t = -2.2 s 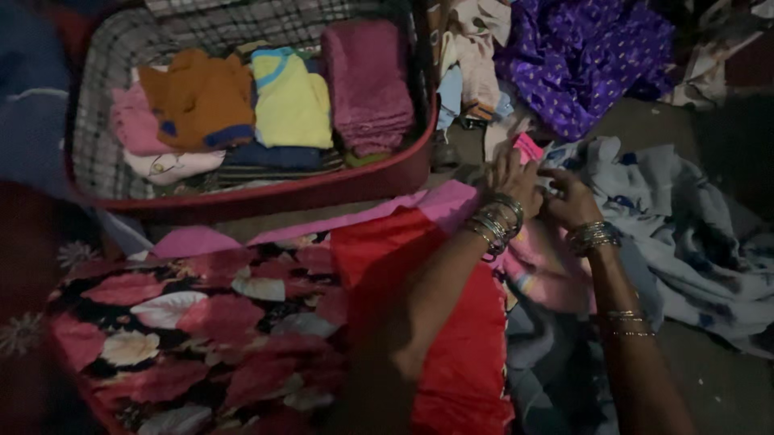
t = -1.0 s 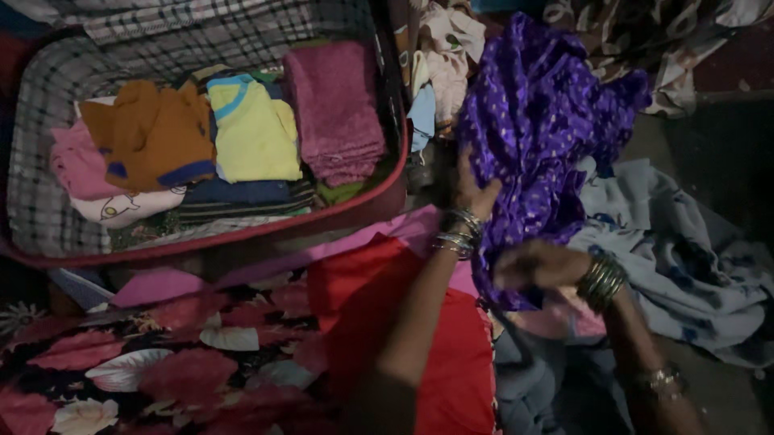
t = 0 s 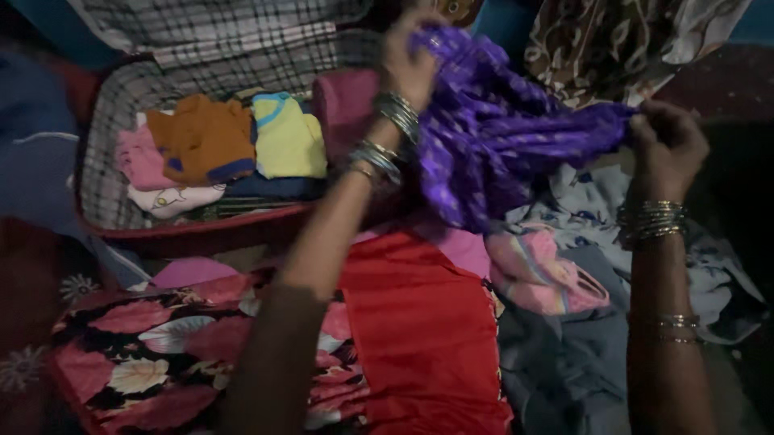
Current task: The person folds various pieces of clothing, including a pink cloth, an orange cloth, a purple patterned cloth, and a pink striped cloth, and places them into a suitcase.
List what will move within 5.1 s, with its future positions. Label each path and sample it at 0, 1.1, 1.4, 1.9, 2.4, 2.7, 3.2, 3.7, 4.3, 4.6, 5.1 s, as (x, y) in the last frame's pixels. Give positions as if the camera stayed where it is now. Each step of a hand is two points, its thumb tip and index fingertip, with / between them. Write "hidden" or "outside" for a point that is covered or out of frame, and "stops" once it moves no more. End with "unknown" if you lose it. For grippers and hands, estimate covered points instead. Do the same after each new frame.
purple patterned satin garment: (496, 130) (468, 146) (478, 141) (488, 134) (473, 143) (450, 136) (466, 114) (448, 121) (443, 101) (496, 80) (525, 126)
left hand: (423, 47)/(437, 20) (416, 180)/(428, 152) (442, 134)/(434, 88) (516, 187)/(523, 67) (423, 58)/(417, 46) (335, 41)/(332, 49) (317, 12)/(336, 18) outside outside outside (485, 135)/(487, 53)
right hand: (638, 127)/(647, 111) (437, 221)/(441, 195) (532, 131)/(523, 122) (579, 88)/(550, 96) (520, 124)/(480, 120) (450, 216)/(456, 181) (586, 112)/(579, 87) (574, 134)/(569, 109) (625, 85)/(618, 73) (730, 47)/(723, 56) (567, 32)/(551, 42)

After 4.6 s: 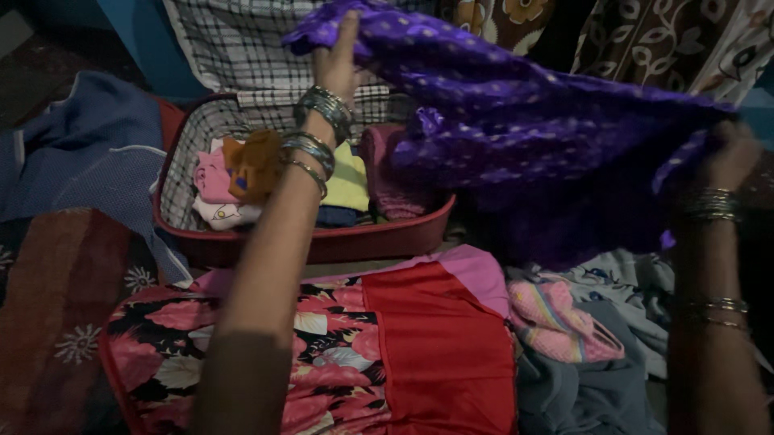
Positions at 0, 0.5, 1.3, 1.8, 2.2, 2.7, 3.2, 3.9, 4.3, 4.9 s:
purple patterned satin garment: (520, 133) (544, 171) (471, 164) (458, 170) (447, 178) (461, 178) (472, 169) (626, 84) (526, 140) (539, 119)
left hand: (350, 21)/(346, 19) (511, 173)/(515, 109) (465, 84)/(461, 97) (428, 99)/(424, 109) (385, 144)/(377, 146) (388, 172)/(385, 173) (404, 114)/(395, 100) outside outside outside
right hand: (719, 125)/(714, 132) (582, 98)/(568, 106) (506, 218)/(513, 160) (546, 147)/(541, 156) (520, 171)/(513, 171) (499, 223)/(509, 212) (571, 166)/(566, 147) (696, 78)/(698, 48) (675, 124)/(665, 102) (712, 58)/(711, 18)

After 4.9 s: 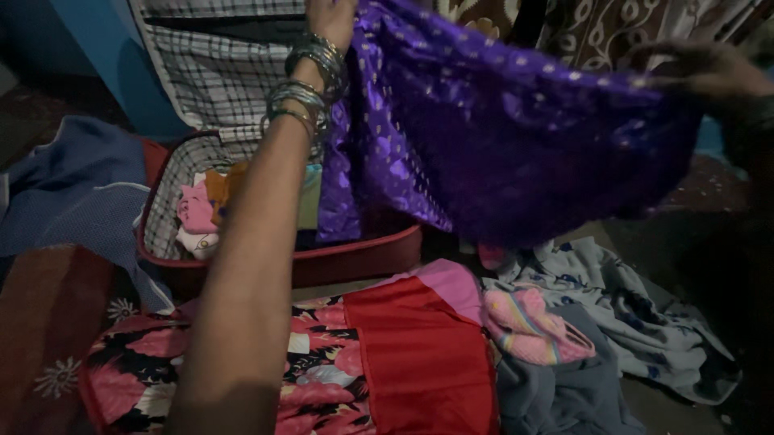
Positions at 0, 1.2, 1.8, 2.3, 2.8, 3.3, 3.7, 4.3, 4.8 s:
purple patterned satin garment: (502, 133) (489, 138) (507, 184) (511, 153) (503, 205) (543, 114) (563, 113) (487, 237) (486, 234)
left hand: outside (476, 53)/(461, 11) (423, 144)/(421, 90) (398, 50)/(425, 23) (384, 147)/(395, 128) (436, 47)/(438, 28) (420, 69)/(422, 46) (348, 217)/(345, 204) (365, 199)/(367, 200)
right hand: (648, 70)/(643, 35) (554, 79)/(542, 67) (593, 86)/(587, 98) (651, 86)/(641, 98) (630, 121)/(615, 131) (664, 119)/(649, 111) (612, 199)/(603, 191) (585, 322)/(578, 313) (581, 334)/(576, 300)

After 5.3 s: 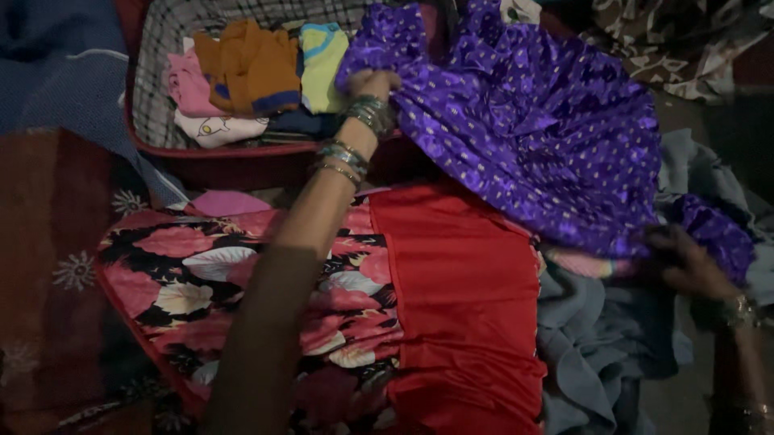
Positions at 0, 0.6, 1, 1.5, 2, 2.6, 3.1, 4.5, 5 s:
purple patterned satin garment: (538, 133) (552, 112) (546, 107) (544, 103) (565, 92) (621, 93) outside (549, 126) (530, 128)
left hand: (395, 75)/(372, 61) (565, 102)/(590, 17) (563, 97)/(534, 48) (564, 115)/(554, 36) (508, 147)/(540, 114) (542, 101)/(519, 60) outside (517, 67)/(577, 35) (494, 86)/(520, 86)
right hand: (663, 267)/(643, 223) (614, 140)/(594, 100) (605, 122)/(585, 96) (595, 109)/(572, 63) (644, 78)/(618, 46) (764, 48)/(757, 13) outside (561, 178)/(591, 114) (596, 143)/(578, 100)

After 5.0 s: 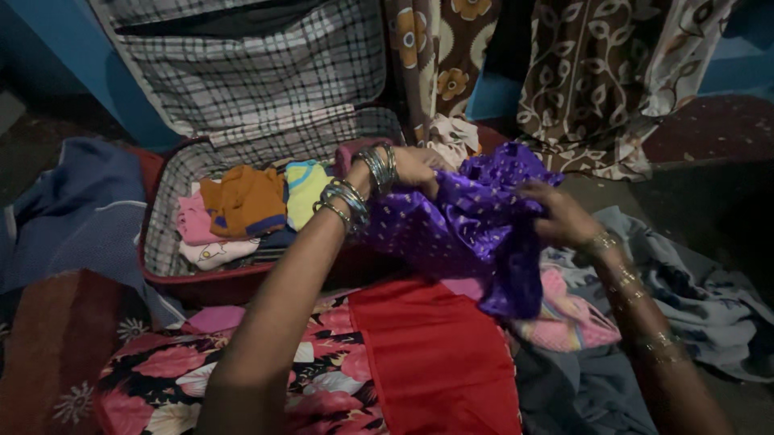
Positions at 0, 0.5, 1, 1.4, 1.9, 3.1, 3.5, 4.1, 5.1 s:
purple patterned satin garment: (472, 224) (467, 221) (465, 214) (466, 218) (490, 197) (480, 245) (490, 283) (496, 286) (455, 167)
left hand: (431, 197)/(453, 194) (440, 198)/(461, 197) (431, 175)/(459, 159) (429, 202)/(471, 197) (422, 165)/(453, 132) (440, 279)/(452, 269) (460, 370)/(473, 362) (460, 368)/(490, 341) (407, 125)/(403, 105)
right hand: (531, 228)/(508, 196) (507, 238)/(500, 198) (537, 226)/(526, 198) (495, 247)/(480, 201) (560, 164)/(555, 136) (477, 307)/(461, 301) (492, 212)/(492, 213) (561, 192)/(551, 192) (562, 229)/(569, 227)

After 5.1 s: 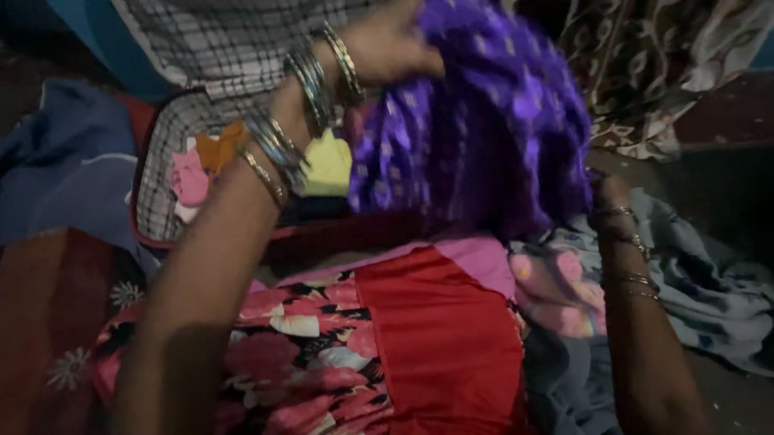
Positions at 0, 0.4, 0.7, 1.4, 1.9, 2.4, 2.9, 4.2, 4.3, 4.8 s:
purple patterned satin garment: (478, 127) (473, 78) (450, 87) (403, 119) (441, 102) (438, 133) (451, 168) (441, 208) (442, 202) (490, 197)
left hand: (439, 71)/(435, 48) outside outside (325, 50)/(322, 26) (338, 22)/outside (352, 73)/(358, 44) (384, 128)/(398, 117) (318, 176)/(330, 169) (337, 162)/(348, 157) (506, 112)/(513, 109)
right hand: (579, 200)/(586, 198) (584, 171)/(586, 156) (531, 208)/(529, 164) (494, 200)/(481, 171) (574, 108)/(585, 99) (549, 220)/(542, 202) (537, 195)/(524, 161) (474, 245)/(456, 191) (458, 247)/(448, 190) (440, 272)/(450, 269)

